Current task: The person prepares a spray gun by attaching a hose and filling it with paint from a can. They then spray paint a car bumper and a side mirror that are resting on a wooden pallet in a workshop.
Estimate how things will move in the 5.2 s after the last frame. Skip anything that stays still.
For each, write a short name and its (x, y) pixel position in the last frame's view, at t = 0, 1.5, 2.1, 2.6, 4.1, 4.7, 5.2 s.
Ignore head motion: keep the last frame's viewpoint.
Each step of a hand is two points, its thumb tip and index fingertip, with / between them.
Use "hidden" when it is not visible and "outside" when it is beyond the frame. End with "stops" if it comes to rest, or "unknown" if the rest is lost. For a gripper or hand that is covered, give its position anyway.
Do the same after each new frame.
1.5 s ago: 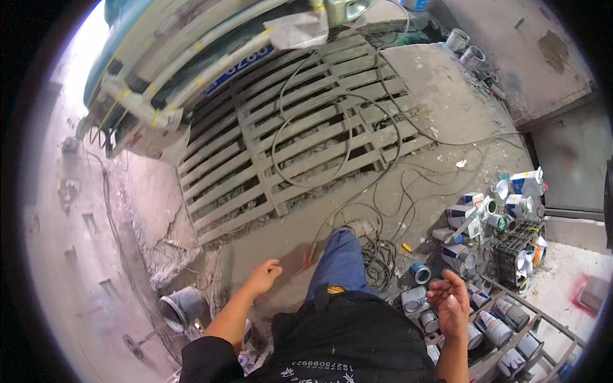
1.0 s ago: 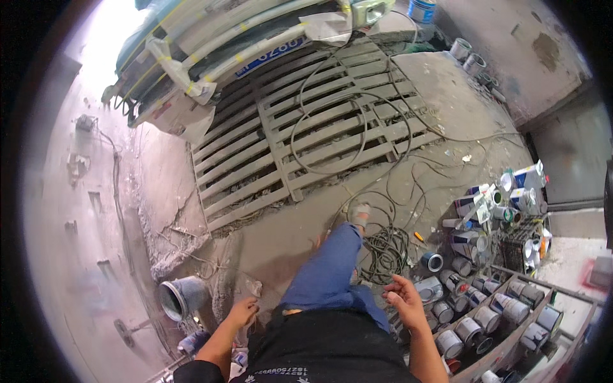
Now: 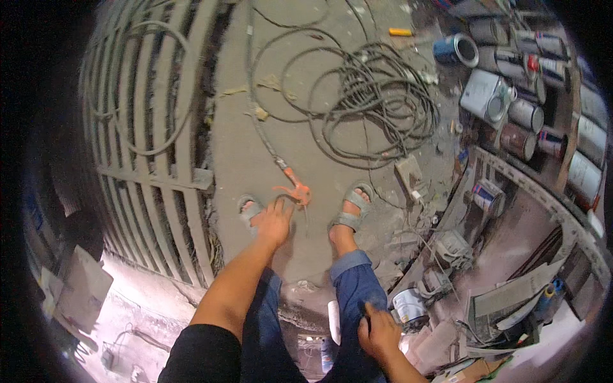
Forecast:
grey air hose: (252, 96) (99, 111) (225, 275) (273, 269) (369, 309) (351, 303) (330, 311)

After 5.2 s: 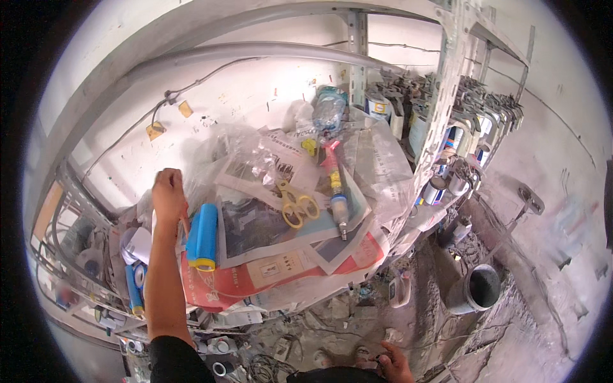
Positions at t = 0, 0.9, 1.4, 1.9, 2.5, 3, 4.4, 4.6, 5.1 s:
grey air hose: (369, 347) (385, 350) (381, 348) (400, 327) (364, 361) (363, 363) (355, 321) (368, 330) outside
pink-handled spray gun with cup: (330, 150) (318, 134) (312, 160) (310, 263) (260, 380) outside hidden hidden hidden
green spray cup lid: (331, 94) (326, 77) (330, 83) (358, 112) (179, 375) hidden hidden hidden hidden
translucent plastic bag: (302, 123) (302, 123) (334, 152) (358, 203) (313, 287) (310, 291) (317, 182) (329, 177) (329, 177)
left hand: (178, 174)/(176, 171) (319, 150)/(318, 149) (305, 188)/(304, 185) (310, 309)/(307, 312) outside outside unknown
right hand: (380, 357)/(384, 344) (407, 355)/(406, 344) (405, 351)/(401, 339) (407, 316)/(425, 271) (350, 299)/(366, 253) (347, 265)/(356, 227) (342, 199)/(354, 177) (381, 226)/(366, 206) outside

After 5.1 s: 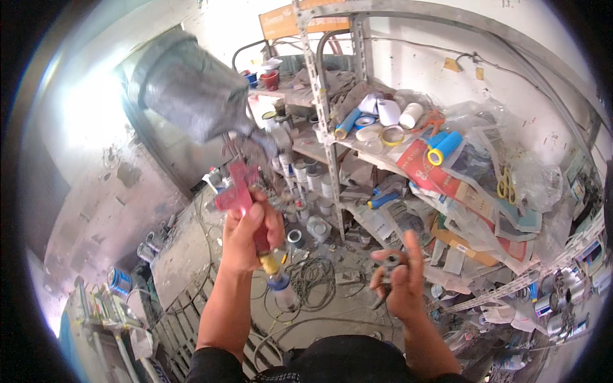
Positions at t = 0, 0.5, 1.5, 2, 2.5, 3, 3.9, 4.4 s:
grey air hose: (354, 323) (278, 331) (273, 341) (271, 335) (229, 338) (224, 327) stops
pink-handled spray gun with cup: (235, 158) (167, 132) (156, 134) (179, 203) (240, 238) (320, 215) (320, 248) (320, 247)
green spray cup lid: (153, 65) (86, 70) (97, 78) (89, 165) (206, 149) (361, 102) (357, 109) (366, 111)
left hand: (254, 206)/(262, 196) (197, 149)/(200, 147) (184, 143)/(183, 153) (203, 236)/(210, 221) (271, 269)/(262, 252) (274, 296)/(271, 286) (269, 291)/(263, 273) (268, 291)/(259, 278)
right hand: (399, 272)/(407, 232) (309, 296)/(315, 263) (292, 293)/(296, 254) (288, 318)/(295, 280) (268, 289)/(283, 234) (315, 271)/(310, 252) (328, 293)/(321, 248) (327, 290)/(324, 249)

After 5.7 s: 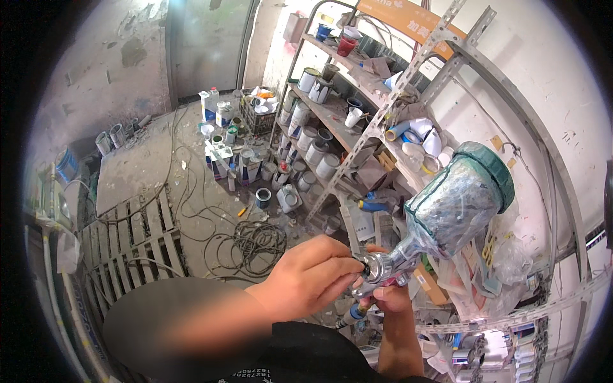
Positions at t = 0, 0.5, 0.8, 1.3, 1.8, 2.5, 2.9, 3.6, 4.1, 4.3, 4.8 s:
pink-handled spray gun with cup: (407, 254) (404, 253) (400, 249) (398, 251) (357, 220) (276, 178) (278, 182) (261, 206) (205, 172) (176, 157) (133, 158)
green spray cup lid: (488, 172) (483, 173) (479, 172) (481, 171) (436, 157) (315, 97) (323, 109) (297, 138) (239, 96) (204, 83) (156, 87)
left hand: (349, 275)/(356, 265) (340, 278)/(354, 265) (335, 275)/(348, 263) (333, 260)/(333, 255) (248, 263)/(245, 262) (188, 273)/(191, 279) (198, 277)/(201, 279) (193, 325)/(188, 318) outside (194, 370)/(179, 369) (118, 217)/(89, 202)
right hand: (378, 291)/(368, 247) (374, 291)/(366, 250) (368, 290)/(361, 258) (368, 293)/(361, 250) (335, 268)/(329, 248) (265, 221)/(265, 218) (275, 223)/(270, 213) (265, 236)/(255, 231) (202, 203)/(199, 196) (172, 187)/(172, 183) (129, 197)/(133, 179)

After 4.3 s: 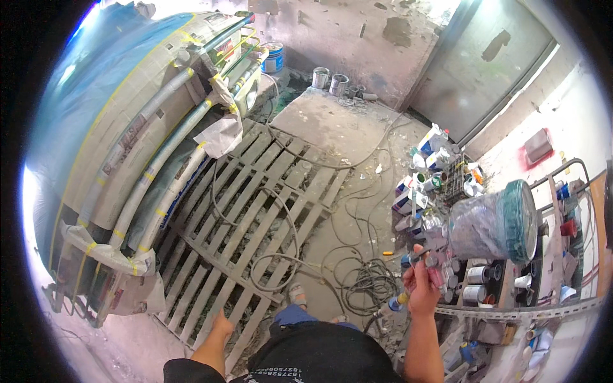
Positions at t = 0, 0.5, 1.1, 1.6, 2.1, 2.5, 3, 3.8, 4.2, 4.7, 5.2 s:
pink-handled spray gun with cup: (445, 239) (415, 196) (369, 255) (386, 221) (402, 184) (404, 215) (431, 180) (407, 122) (389, 113) (390, 83) (382, 58)
green spray cup lid: (520, 221) (490, 168) (387, 260) (412, 231) (444, 188) (429, 210) (447, 180) (421, 119) (402, 109) (402, 80) (390, 56)
left hand: (234, 323)/(220, 306) (359, 238)/(339, 187) (376, 274)/(373, 223) (379, 239)/(382, 204) (387, 208)/(410, 157) (398, 237)/(408, 198) (426, 195)/(431, 170) (406, 137)/(405, 113) (387, 124)/(387, 104) (389, 94)/(388, 77) (382, 68)/(379, 54)
right hand: (422, 261)/(420, 249) (380, 226)/(395, 210) (419, 271)/(429, 246) (387, 235)/(447, 204) (422, 185)/(466, 166) (419, 209)/(444, 195) (441, 176)/(453, 171) (413, 115)/(428, 113) (394, 103)/(409, 109) (394, 75)/(407, 77) (386, 53)/(395, 53)

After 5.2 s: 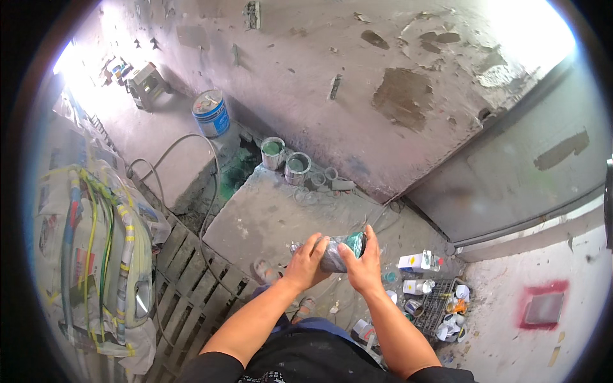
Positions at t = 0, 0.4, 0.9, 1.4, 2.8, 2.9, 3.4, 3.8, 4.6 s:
grey air hose: (206, 259) (206, 259) (206, 259) (206, 259) (206, 259) (206, 259) (234, 172) (206, 242) (238, 246)
pink-handled spray gun with cup: (331, 255) (324, 216) (325, 232) (306, 209) (250, 126) (251, 112) (234, 96) (212, 154) (232, 157)
green spray cup lid: (355, 245) (343, 206) (343, 226) (314, 183) (271, 163) (271, 156) (256, 125) (323, 200) (371, 236)
left hand: (330, 269)/(327, 240) (320, 232)/(320, 202) (320, 245)/(320, 222) (312, 218)/(308, 200) (260, 146)/(261, 125) (264, 132)/(266, 115) (222, 127)/(237, 131) (221, 176)/(216, 183) (241, 181)/(233, 184)
right hand: (342, 248)/(370, 229) (330, 206)/(356, 195) (331, 218)/(352, 219) (313, 197)/(307, 170) (293, 146)/(262, 146) (296, 140)/(264, 136) (278, 113)/(254, 107) (340, 189)/(320, 189) (386, 227)/(369, 229)

